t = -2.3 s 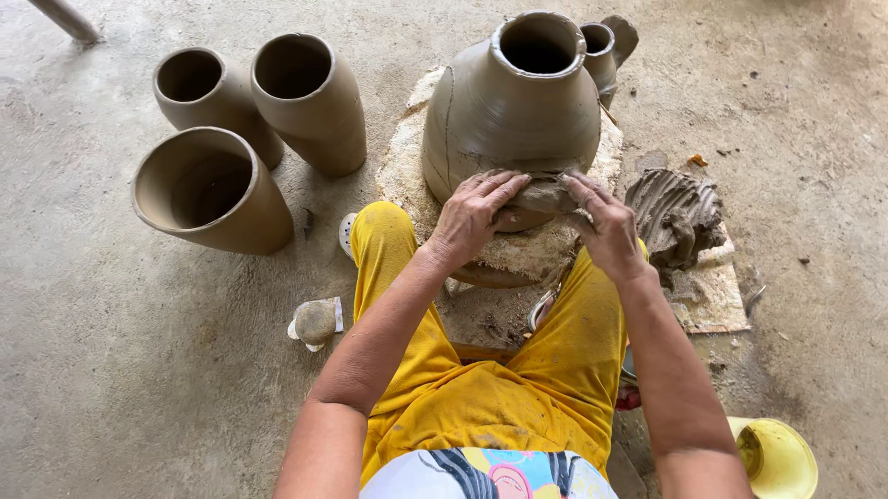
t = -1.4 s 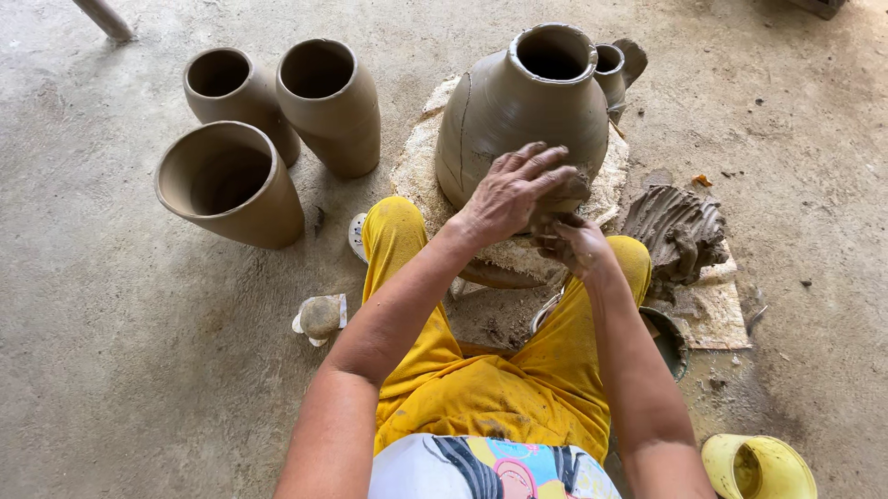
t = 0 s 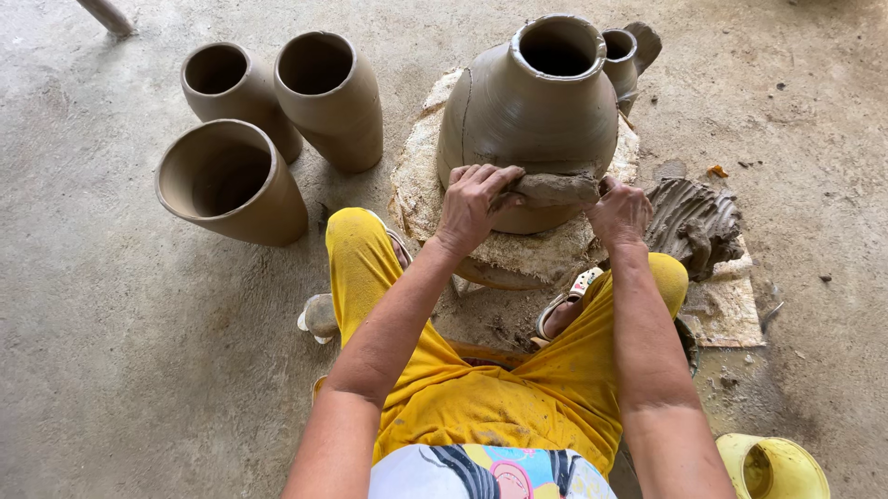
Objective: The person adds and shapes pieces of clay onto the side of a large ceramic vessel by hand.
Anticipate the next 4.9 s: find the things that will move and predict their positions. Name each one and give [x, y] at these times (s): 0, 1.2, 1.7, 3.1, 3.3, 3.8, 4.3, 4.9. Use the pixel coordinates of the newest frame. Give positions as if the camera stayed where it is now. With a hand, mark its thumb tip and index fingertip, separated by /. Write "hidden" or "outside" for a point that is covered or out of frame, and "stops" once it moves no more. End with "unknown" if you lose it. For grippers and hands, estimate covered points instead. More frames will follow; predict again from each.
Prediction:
handful of wet clay: hidden hidden hidden hidden [675, 163] [587, 217] [587, 218] [613, 231]
left hand: [522, 196]/[518, 165] [542, 200]/[538, 168] [550, 200]/[545, 167] [556, 204]/[551, 169] [557, 201]/[558, 161] [595, 184]/[619, 163] [598, 188]/[618, 180] [597, 194]/[616, 180]
right hand: [575, 192]/[603, 205] [545, 205]/[589, 191] [540, 202]/[584, 184] [593, 190]/[617, 202] [648, 165]/[676, 156] [582, 200]/[575, 197] [582, 201]/[577, 195] [607, 222]/[603, 214]

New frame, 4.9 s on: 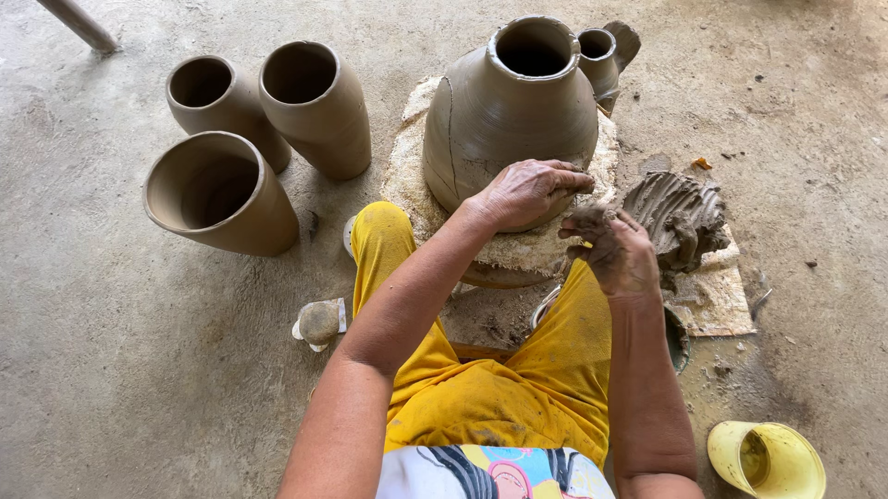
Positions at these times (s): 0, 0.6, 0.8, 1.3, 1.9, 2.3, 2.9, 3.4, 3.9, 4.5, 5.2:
handful of wet clay: [592, 229] [555, 221] [554, 222] [570, 219] [540, 222] [543, 222] [581, 225] [526, 220] [526, 224] [517, 251] [526, 236]
left hand: [574, 193]/[592, 180] [568, 189]/[581, 166] [565, 191]/[579, 169] [558, 191]/[576, 164] [543, 196]/[557, 160] [541, 195]/[555, 170] [541, 189]/[554, 167] [531, 196]/[546, 167] [522, 196]/[546, 170] [524, 192]/[548, 169] [521, 189]/[539, 179]
right hand: [586, 221]/[582, 213] [545, 205]/[542, 200] [548, 207]/[547, 200] [571, 215]/[564, 207] [531, 220]/[528, 211] [536, 214]/[533, 202] [584, 216]/[575, 210] [521, 206]/[518, 199] [525, 214]/[522, 198] [507, 246]/[509, 231] [531, 215]/[524, 212]

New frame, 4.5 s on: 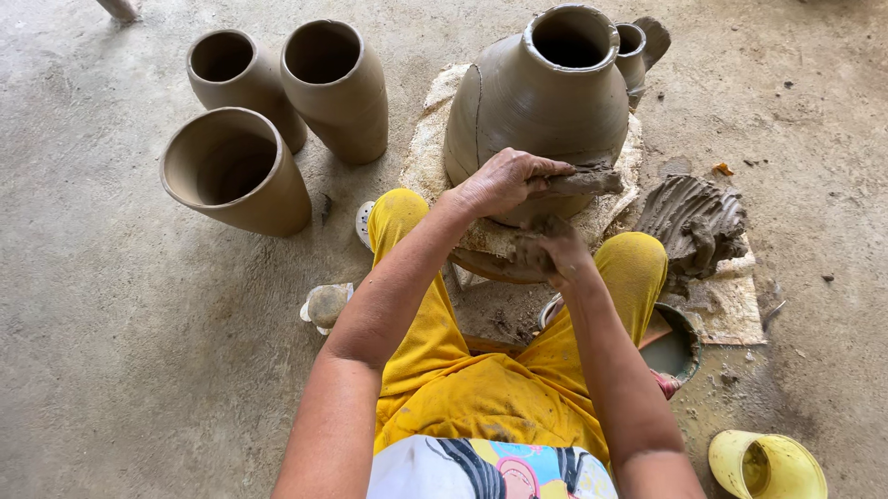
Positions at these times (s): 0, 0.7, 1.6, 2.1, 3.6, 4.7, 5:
potter's wheel with cloth-covered top: [502, 244] [502, 244] [502, 244] [502, 244] [519, 248] stops
handful of wet clay: [536, 245] [548, 231] [721, 291] [747, 309] [629, 284] [599, 263] [603, 263]
left hand: [550, 186]/[576, 164] [546, 183]/[566, 174] [533, 208]/[502, 131] [520, 216]/[521, 115] [530, 210]/[460, 133] [524, 210]/[459, 141] [530, 210]/[458, 149]
right hand: [526, 240]/[529, 225] [554, 210]/[547, 206] [746, 274]/[728, 271] [771, 296]/[761, 293] [640, 252]/[625, 247] [605, 248]/[600, 244] [611, 250]/[598, 244]

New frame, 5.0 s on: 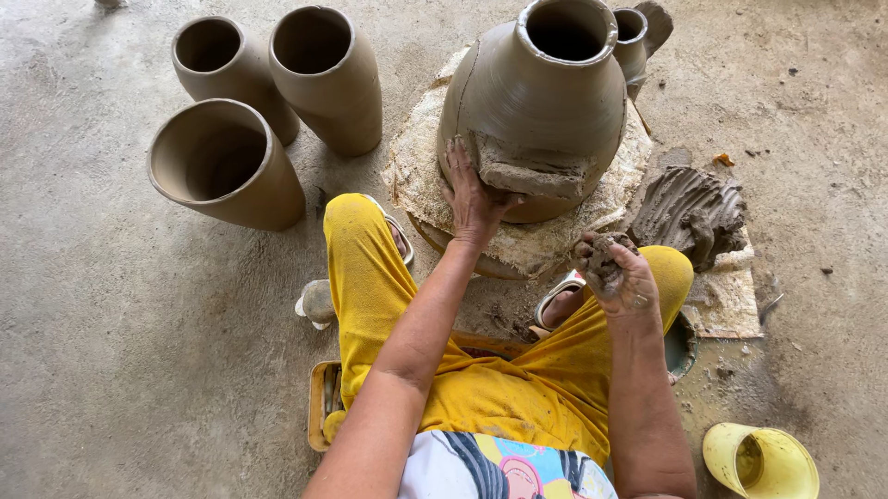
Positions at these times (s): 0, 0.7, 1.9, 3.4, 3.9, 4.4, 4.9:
handful of wet clay: [602, 258] [602, 267] [532, 237] [594, 170] [595, 172] [626, 150] [633, 157]
left hand: [528, 205]/[454, 144] [535, 199]/[452, 156] [510, 187]/[511, 147] [518, 188]/[513, 146] [521, 192]/[518, 146] [485, 196]/[441, 110] [485, 192]/[462, 124]
right hand: [610, 245]/[597, 239] [609, 252]/[598, 242] [528, 233]/[577, 203] [572, 172]/[604, 162] [545, 189]/[607, 163] [575, 198]/[623, 142] [588, 199]/[622, 149]

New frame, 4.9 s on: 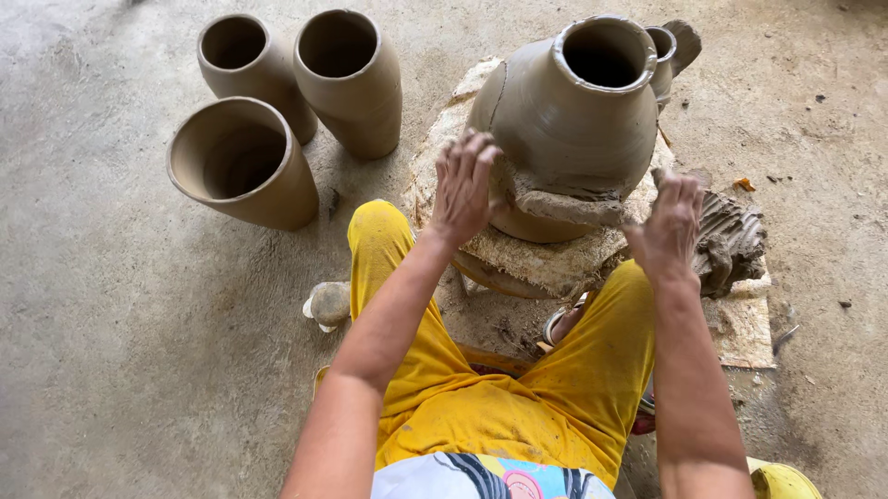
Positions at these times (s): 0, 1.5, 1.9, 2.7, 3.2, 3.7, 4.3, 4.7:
handful of wet clay: [673, 183] [628, 219] [686, 252] [685, 198] [689, 175] [675, 162] [674, 175] [667, 156]
left hand: [516, 210]/[499, 140] [571, 221]/[564, 188] [539, 276]/[539, 257] [590, 226]/[594, 244] [583, 224]/[598, 227] [579, 227]/[592, 240] [573, 226]/[593, 234] [577, 228]/[590, 241]
right hand: [620, 222]/[662, 175] [590, 225]/[631, 205] [669, 257]/[681, 233] [627, 223]/[710, 185] [624, 201]/[723, 164] [615, 204]/[705, 148] [621, 224]/[699, 159] [620, 203]/[670, 156]

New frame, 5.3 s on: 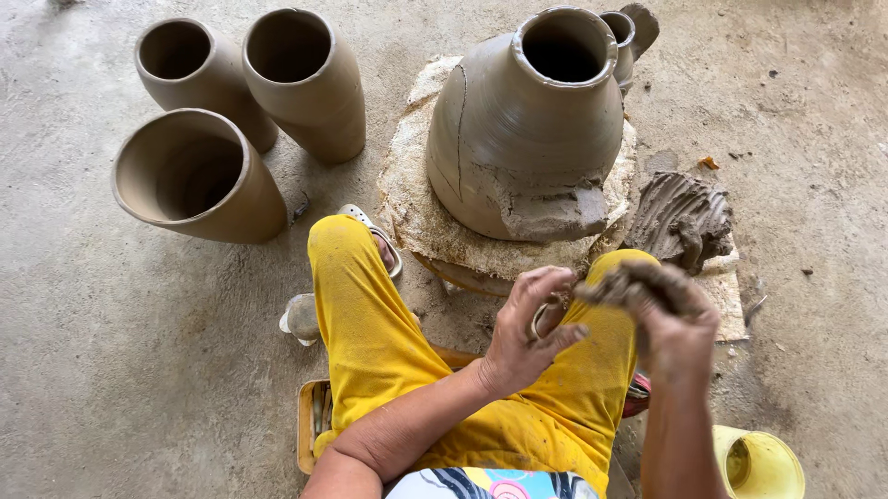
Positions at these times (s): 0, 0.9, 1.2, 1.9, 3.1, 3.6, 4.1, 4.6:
handful of wet clay: [638, 286] [615, 358] [639, 373] [839, 448] [673, 270] [670, 238] [647, 224] [577, 224]
left hand: [583, 331]/[566, 274] [575, 384]/[592, 352] [584, 369]/[596, 340] [571, 354]/[569, 335] [482, 272]/[470, 253] [469, 253]/[446, 229] [465, 246]/[435, 232] [498, 211]/[429, 207]
right hand: [641, 278]/[644, 270] [598, 372]/[606, 344] [614, 371]/[630, 350] [831, 442]/[842, 427] [699, 273]/[679, 266] [674, 253]/[673, 224] [630, 244]/[637, 204] [566, 241]/[567, 212]

